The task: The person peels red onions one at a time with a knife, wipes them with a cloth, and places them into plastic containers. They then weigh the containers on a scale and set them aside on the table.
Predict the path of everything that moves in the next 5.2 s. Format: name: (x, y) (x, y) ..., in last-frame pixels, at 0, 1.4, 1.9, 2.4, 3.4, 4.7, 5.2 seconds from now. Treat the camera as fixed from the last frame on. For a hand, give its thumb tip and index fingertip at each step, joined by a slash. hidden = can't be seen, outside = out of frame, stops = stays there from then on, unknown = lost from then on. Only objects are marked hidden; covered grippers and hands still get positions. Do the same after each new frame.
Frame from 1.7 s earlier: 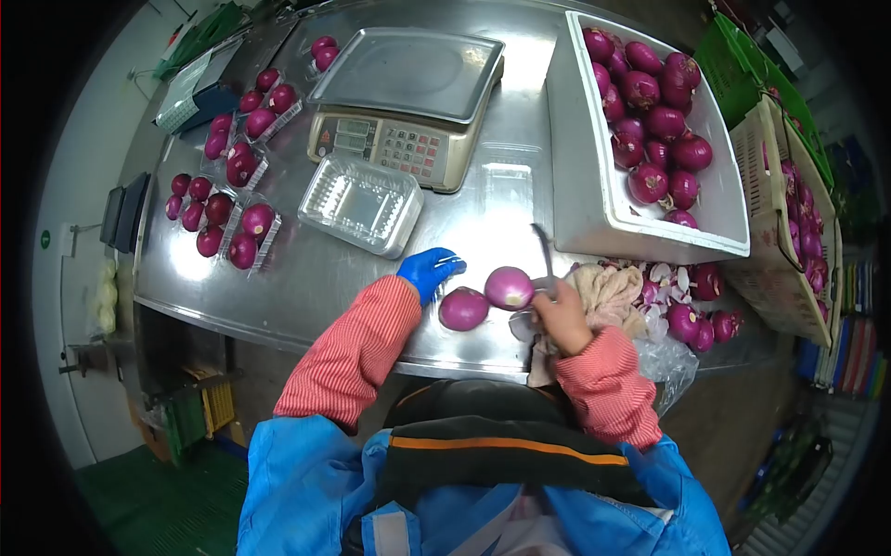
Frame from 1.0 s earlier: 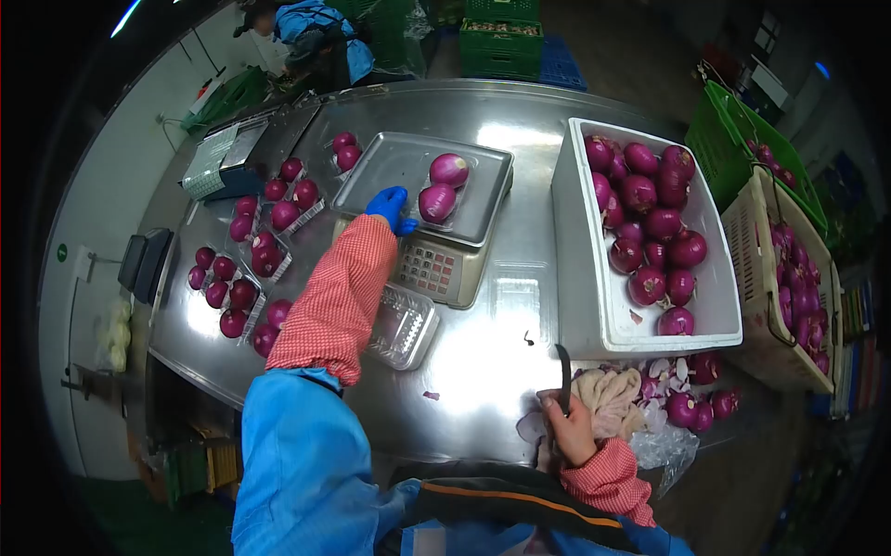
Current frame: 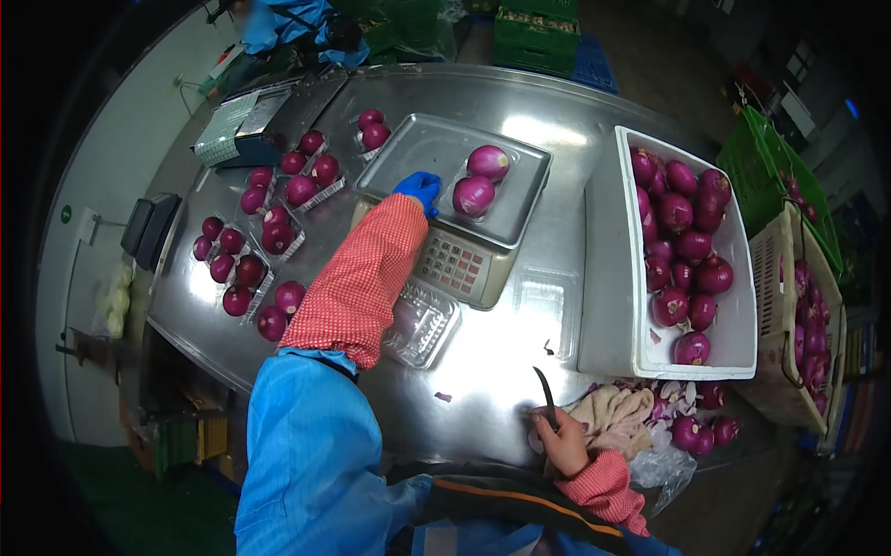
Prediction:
curved knife: (548, 400) (536, 402) (521, 400) (521, 391) (523, 406) (631, 431) (658, 436)
clear plastic container with two peeled onions: (480, 181) (431, 177) (329, 216) (332, 223) stops
left hand: (440, 181)/(435, 178) (391, 185)/(390, 179) (298, 231)/(298, 225) (312, 247)/(296, 234) (325, 243)/(318, 252) (695, 320)/(711, 295) (708, 294)/(737, 271)
right hand: (535, 419)/(534, 416) (527, 420)/(528, 417) (515, 420)/(518, 417) (513, 410)/(515, 408) (518, 425)/(520, 422) (618, 437)/(614, 427) (650, 442)/(651, 433)

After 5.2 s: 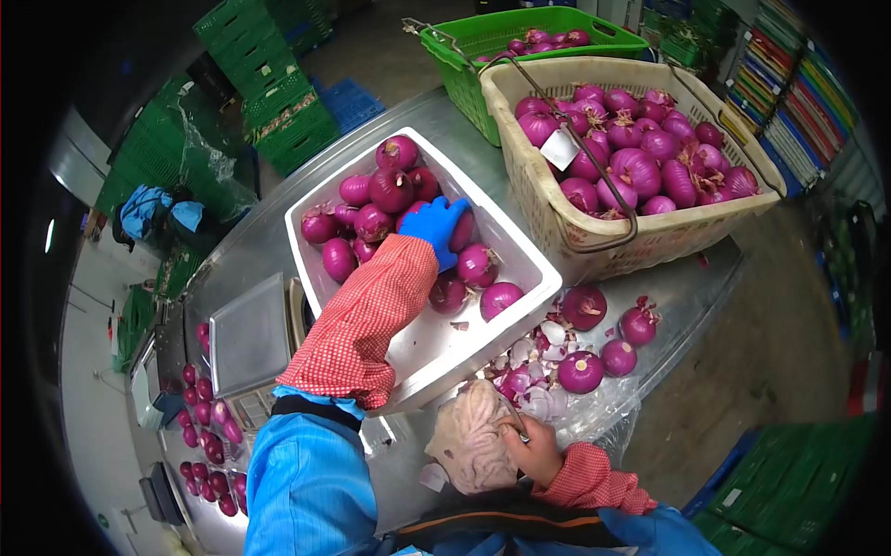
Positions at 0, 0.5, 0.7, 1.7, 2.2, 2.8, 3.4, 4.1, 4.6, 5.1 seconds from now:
curved knife: (514, 418) (503, 387) (466, 430) (525, 401) (497, 451) (533, 427) (546, 414) (574, 416) (556, 426) (524, 450)
large red onion: (455, 228) (423, 365) (432, 422) (479, 429) (485, 452) (488, 456) (490, 453) (490, 441) (473, 435) (477, 440)
left hand: (451, 255)/(464, 202) (409, 398)/(421, 316) (423, 456)/(416, 372) (493, 472)/(457, 387) (498, 482)/(473, 412) (498, 488)/(480, 417) (488, 469)/(485, 414) (481, 447)/(493, 416) (459, 442)/(476, 408) (471, 453)/(479, 413)
right hand: (501, 433)/(505, 420) (522, 404)/(514, 384) (505, 428)/(494, 410) (520, 426)/(500, 436) (537, 444)/(530, 426) (561, 433)/(559, 409) (515, 442)/(518, 430) (537, 427)/(540, 434) (550, 439)/(559, 423) (558, 446)/(553, 433)

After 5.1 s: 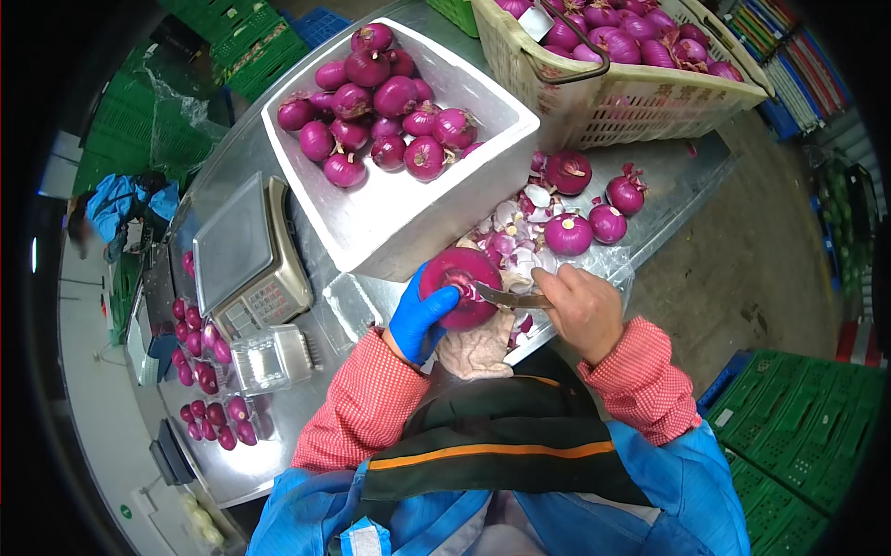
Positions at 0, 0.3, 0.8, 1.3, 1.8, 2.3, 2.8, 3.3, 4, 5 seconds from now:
curved knife: (512, 297) (518, 282) (524, 268) (517, 281) (521, 266) (532, 252) (522, 269) (531, 259) (525, 266) (530, 267)
large red onion: (461, 288) (469, 286) (463, 260) (467, 258) (469, 260) (474, 261) (470, 263) (474, 264) (478, 272) (479, 264)
left hand: (453, 292)/(461, 256) (472, 290)/(462, 254) (464, 264)/(460, 233) (467, 260)/(458, 231) (490, 276)/(445, 235) (471, 272)/(465, 233) (465, 273)/(466, 237) (468, 265)/(477, 235) (477, 273)/(472, 245) (477, 274)/(469, 235)
right hand: (550, 295)/(543, 275) (539, 289)/(538, 265) (547, 286)/(545, 274) (542, 302)/(541, 272) (529, 288)/(531, 264) (537, 271)/(534, 257) (544, 284)/(544, 254) (540, 272)/(537, 254) (542, 279)/(542, 253) (540, 282)/(544, 255)

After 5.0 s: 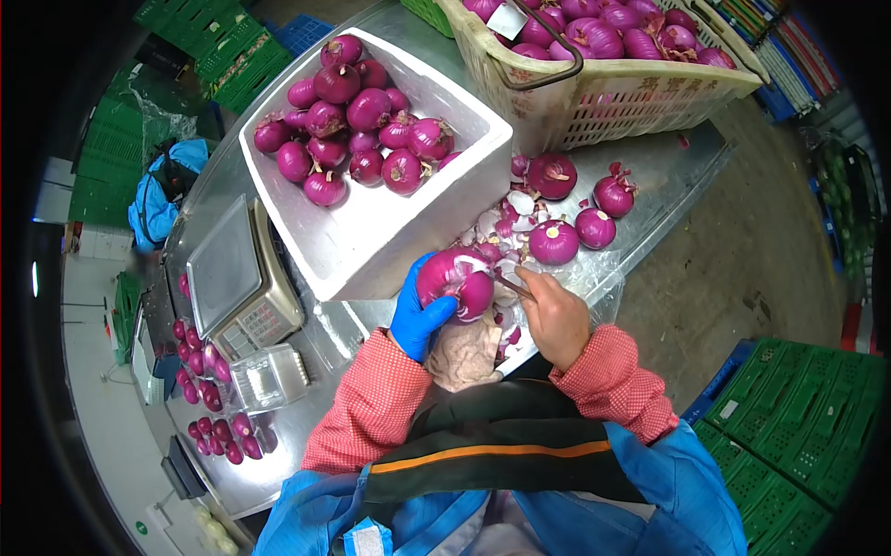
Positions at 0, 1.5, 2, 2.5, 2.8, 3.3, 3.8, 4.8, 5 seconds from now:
curved knife: (510, 285) (521, 249) (517, 253) (508, 294) (512, 296) (505, 248) (510, 280) (519, 250) (507, 278)
left hand: (452, 298)/(445, 255) (464, 288)/(458, 258) (458, 279)/(458, 254) (451, 286)/(452, 257) (466, 307)/(463, 270) (470, 293)/(463, 259) (458, 292)/(451, 253) (469, 280)/(460, 253) (438, 262)/(457, 250)
right hand: (521, 300)/(523, 271) (526, 270)/(525, 271) (515, 270)/(515, 255) (534, 301)/(527, 264) (537, 292)/(528, 257) (521, 274)/(520, 271) (529, 294)/(532, 270) (509, 262)/(513, 255) (515, 291)/(526, 275)

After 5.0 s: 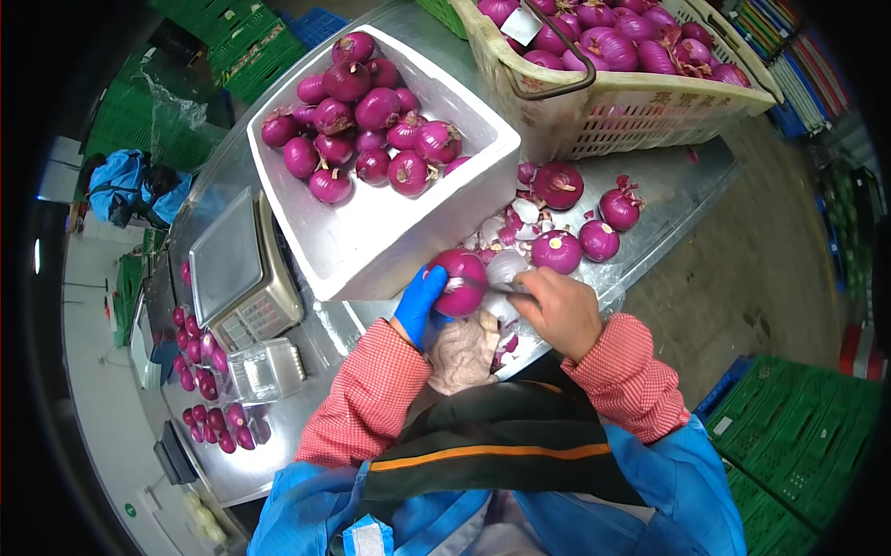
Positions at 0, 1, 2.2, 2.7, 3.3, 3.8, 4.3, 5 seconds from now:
curved knife: (507, 288) (518, 266) (506, 302) (500, 287) (518, 273) (493, 278) (513, 268) (490, 269)
large red onion: (454, 282) (471, 296) (474, 289) (477, 287) (483, 303) (468, 288) stops
left hand: (439, 268)/(458, 257) (482, 302)/(467, 268) (497, 313)/(460, 234) (499, 314)/(458, 237) (508, 328)/(474, 242) (477, 308)/(463, 250) (471, 307)/(465, 257) (482, 294)/(459, 261)
right hand: (514, 302)/(526, 286) (516, 279)/(520, 258) (532, 313)/(542, 298) (510, 302)/(523, 298) (510, 283)/(519, 269) (495, 296)/(499, 270) (511, 278)/(517, 268) (482, 320)/(480, 274)

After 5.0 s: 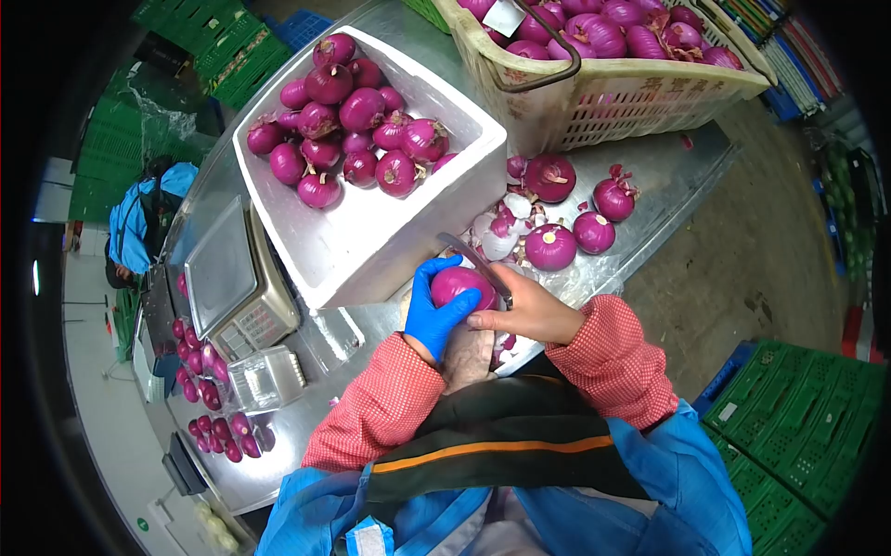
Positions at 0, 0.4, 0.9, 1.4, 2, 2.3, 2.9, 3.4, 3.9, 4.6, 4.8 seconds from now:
curved knife: (482, 268) (487, 274) (510, 264) (490, 268) (472, 266) (452, 276) (386, 334) (426, 351) (475, 283) (423, 257) (408, 279)
large red onion: (462, 292) (467, 305) (452, 300) (456, 300) (449, 312) (410, 328) (332, 353) (316, 352) stops
red onion with dry stem: (425, 139) (425, 139) (425, 139) (425, 139) (425, 139) (425, 139) (425, 139) (425, 139) (425, 144) (377, 245) (400, 279)
left hand: (474, 295)/(451, 261) (466, 300)/(458, 273) (453, 319)/(445, 262) (471, 332)/(450, 258) (465, 348)/(441, 260) (433, 361)/(405, 281) (362, 363)/(316, 321) (300, 225)/(281, 188) (431, 168)/(428, 122) (312, 239)/(390, 216) (349, 275)/(408, 252)
right hand: (475, 321)/(472, 274) (501, 329)/(484, 282) (505, 279)/(512, 256) (488, 308)/(497, 285) (478, 312)/(480, 268) (460, 325)/(451, 289) (399, 365)/(403, 356) (439, 380)/(445, 365) (480, 315)/(482, 307) (468, 251)/(446, 221) (464, 267)/(441, 235)

